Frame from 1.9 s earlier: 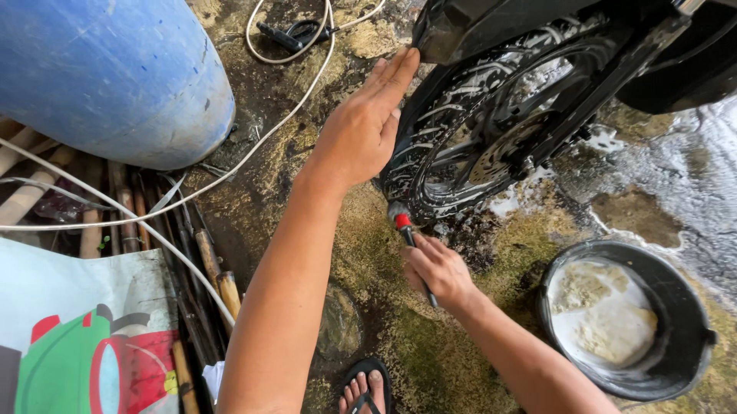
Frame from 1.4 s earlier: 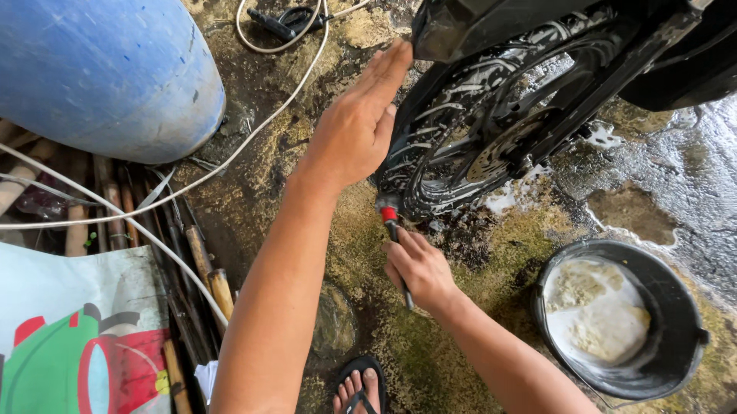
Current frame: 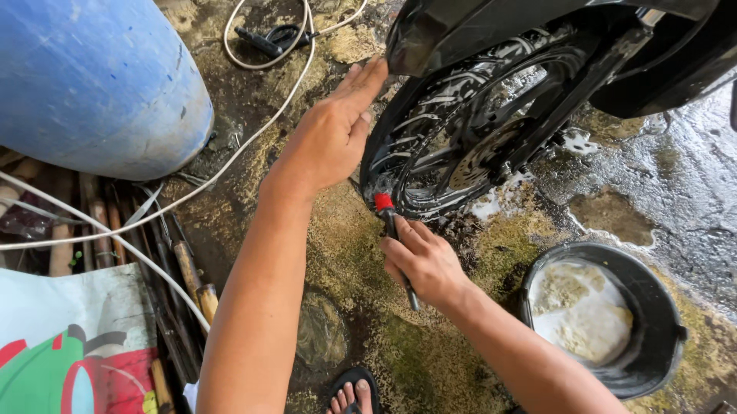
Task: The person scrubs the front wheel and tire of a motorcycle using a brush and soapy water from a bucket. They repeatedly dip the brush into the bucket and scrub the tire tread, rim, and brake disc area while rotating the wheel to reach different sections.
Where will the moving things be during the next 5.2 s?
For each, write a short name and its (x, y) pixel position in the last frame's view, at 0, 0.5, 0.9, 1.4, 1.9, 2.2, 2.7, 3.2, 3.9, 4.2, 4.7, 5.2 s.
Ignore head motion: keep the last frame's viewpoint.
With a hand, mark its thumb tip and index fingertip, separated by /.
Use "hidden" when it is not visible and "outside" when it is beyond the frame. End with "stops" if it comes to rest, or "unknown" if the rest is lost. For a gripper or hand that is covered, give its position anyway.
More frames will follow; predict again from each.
black detailing brush with red collar: (395, 239) (394, 262) (393, 262) (405, 263) (427, 244) (441, 234) (523, 149) (553, 128) (570, 101) (560, 103) (537, 138) (458, 197)
left hand: (359, 119)/(378, 63) (367, 123)/(377, 68) (349, 168)/(372, 127) (351, 173)/(369, 142) (350, 174)/(369, 139) (351, 175)/(368, 139) (353, 180)/(365, 146) (359, 182)/(367, 147) stops
right hand: (387, 248)/(386, 247) (389, 271)/(392, 275) (388, 274)/(387, 271) (401, 278)/(402, 275) (432, 249)/(414, 244) (440, 233)/(430, 221) (530, 149)/(512, 133) (563, 126)/(545, 109) (578, 94)/(568, 75) (574, 96)/(548, 88) (546, 133)/(537, 118) (463, 192)/(450, 185)

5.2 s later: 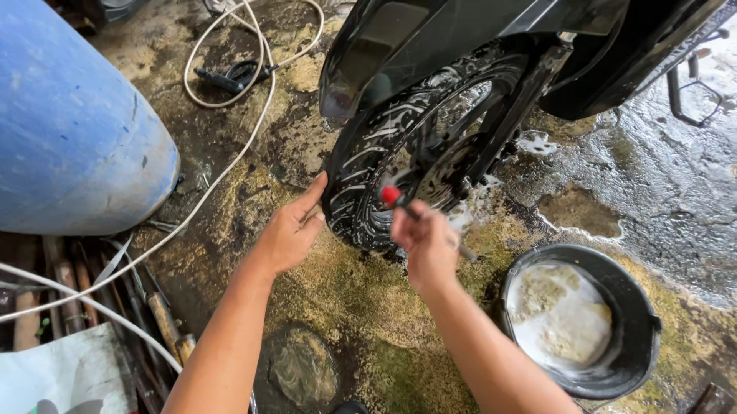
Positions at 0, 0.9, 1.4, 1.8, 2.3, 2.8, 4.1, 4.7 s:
black detailing brush with red collar: (420, 219) (414, 264) (415, 255) (426, 260) (426, 245) (421, 244) (546, 339) (565, 303)
black motorcycle front wheel with tire: (433, 141) (427, 143) (425, 142) (423, 148) (414, 135) (430, 141) (442, 160) (439, 156)
left hand: (319, 218)/(324, 178) (346, 230)/(314, 192) (366, 245)/(317, 219) (385, 239)/(326, 211) (388, 186)/(355, 130) (361, 194)/(338, 145) (374, 257)/(329, 215) (372, 260)/(331, 216)
right hand: (425, 214)/(412, 207) (413, 260)/(403, 254) (415, 252)/(408, 244) (427, 256)/(418, 250) (424, 241)/(421, 236) (421, 239)/(413, 236) (540, 339)/(535, 346) (563, 301)/(555, 302)

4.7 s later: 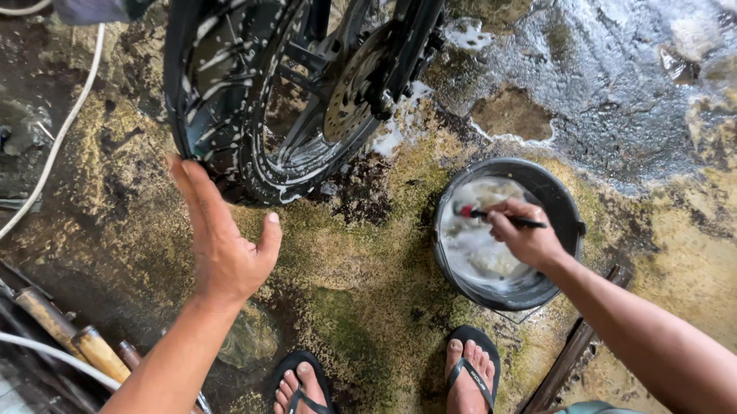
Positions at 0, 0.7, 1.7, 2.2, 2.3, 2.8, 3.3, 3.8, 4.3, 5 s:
black detailing brush with red collar: (495, 216) (516, 216) (368, 87) (333, 94) (306, 135) (330, 150) (286, 240) (301, 245) (303, 247) (333, 215)
left hand: (272, 213)/(188, 169) (270, 216)/(189, 163) (152, 195)/(113, 143) (73, 189)/(58, 136) (106, 178)/(102, 129) (194, 194)/(180, 142) (203, 225)/(205, 173) (179, 233)/(170, 186) (169, 216)/(141, 168) (198, 197)/(165, 141)
right hand: (493, 215)/(485, 217) (510, 210)/(502, 209) (383, 84)/(361, 65) (324, 77)/(312, 53) (297, 140)/(286, 129) (330, 160)/(317, 156) (289, 254)/(279, 248) (295, 247)/(285, 246) (294, 254)/(286, 249) (333, 206)/(322, 204)

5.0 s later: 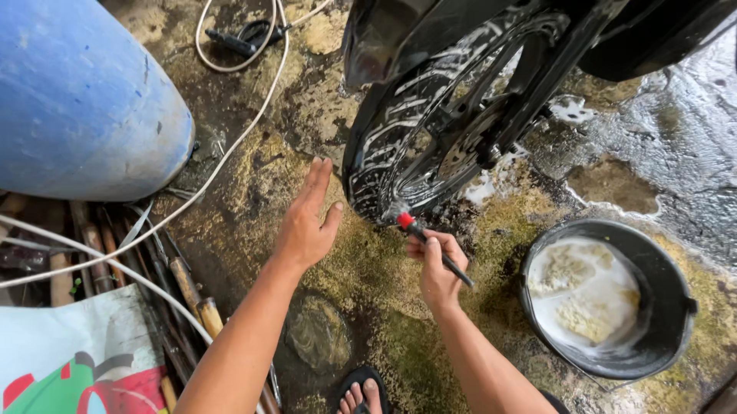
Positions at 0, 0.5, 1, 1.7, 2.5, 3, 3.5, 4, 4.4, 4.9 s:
black detailing brush with red collar: (430, 245) (431, 238) (452, 224) (441, 221) (451, 207) (458, 197) (444, 222) (440, 211) (431, 237) (427, 235)
left hand: (338, 206)/(329, 162) (347, 200)/(339, 156) (374, 210)/(335, 167) (390, 214)/(331, 171) (374, 181)/(339, 126) (355, 200)/(337, 161) (358, 199)/(335, 161) (354, 202)/(334, 164) (350, 199)/(335, 159) (340, 192)/(328, 158)
right hand: (432, 237)/(422, 234) (435, 231)/(425, 230) (456, 221)/(450, 218) (442, 218)/(434, 215) (448, 200)/(441, 204) (454, 193)/(449, 189) (445, 213)/(441, 212) (442, 207)/(434, 204) (430, 229)/(421, 228) (429, 227)/(418, 227)

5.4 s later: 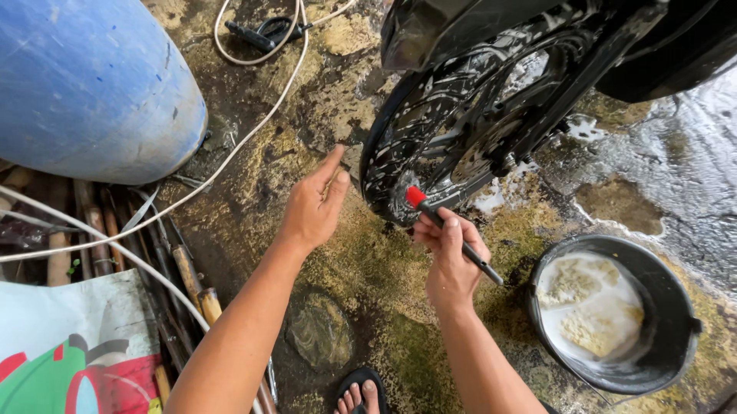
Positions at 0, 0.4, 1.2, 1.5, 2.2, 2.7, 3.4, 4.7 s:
black detailing brush with red collar: (447, 229) (454, 217) (414, 232) (405, 240) (431, 203) (448, 177) (421, 217) (403, 258)
left hand: (345, 170)/(341, 150) (348, 178)/(339, 153) (305, 161)/(314, 136) (297, 157)/(314, 142) (306, 155)/(321, 140) (316, 157)/(331, 144) (316, 192)/(315, 160) (312, 206)/(307, 176)
right hand: (448, 219)/(436, 212) (456, 211)/(445, 199) (407, 238)/(400, 229) (405, 241)/(396, 241) (424, 204)/(417, 196) (444, 173)/(426, 165) (414, 221)/(405, 210) (400, 263)/(394, 256)

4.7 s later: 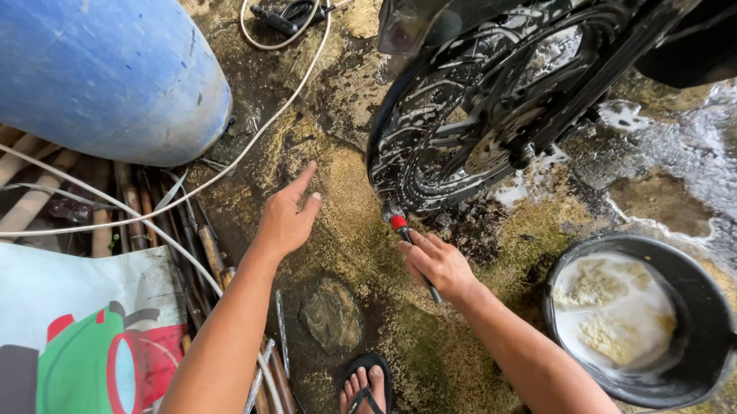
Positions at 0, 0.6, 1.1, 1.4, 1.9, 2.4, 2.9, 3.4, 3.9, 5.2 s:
black detailing brush with red collar: (412, 252) (442, 250) (448, 241) (475, 221) (477, 230) (485, 222) (474, 213) (457, 247) (457, 239) (624, 326)
black motorcycle front wheel with tire: (501, 98) (501, 98) (508, 96) (498, 98) (500, 105) (506, 93) (496, 103) (514, 102) (525, 109) (507, 124)
left hand: (320, 198)/(317, 167) (346, 204)/(339, 168) (402, 195)/(363, 160) (407, 204)/(362, 166) (413, 207)/(379, 171) (450, 145)/(400, 81) (399, 181)/(377, 141) (387, 184)/(369, 154) (397, 169)/(380, 133) (406, 162)/(383, 123)
right hand: (409, 257)/(404, 250) (436, 248)/(429, 245) (451, 236)/(441, 234) (479, 211)/(468, 214) (478, 221)/(469, 219) (486, 213)/(478, 214) (477, 208)/(468, 207) (456, 239)/(446, 233) (455, 228)/(445, 222) (612, 315)/(605, 324)

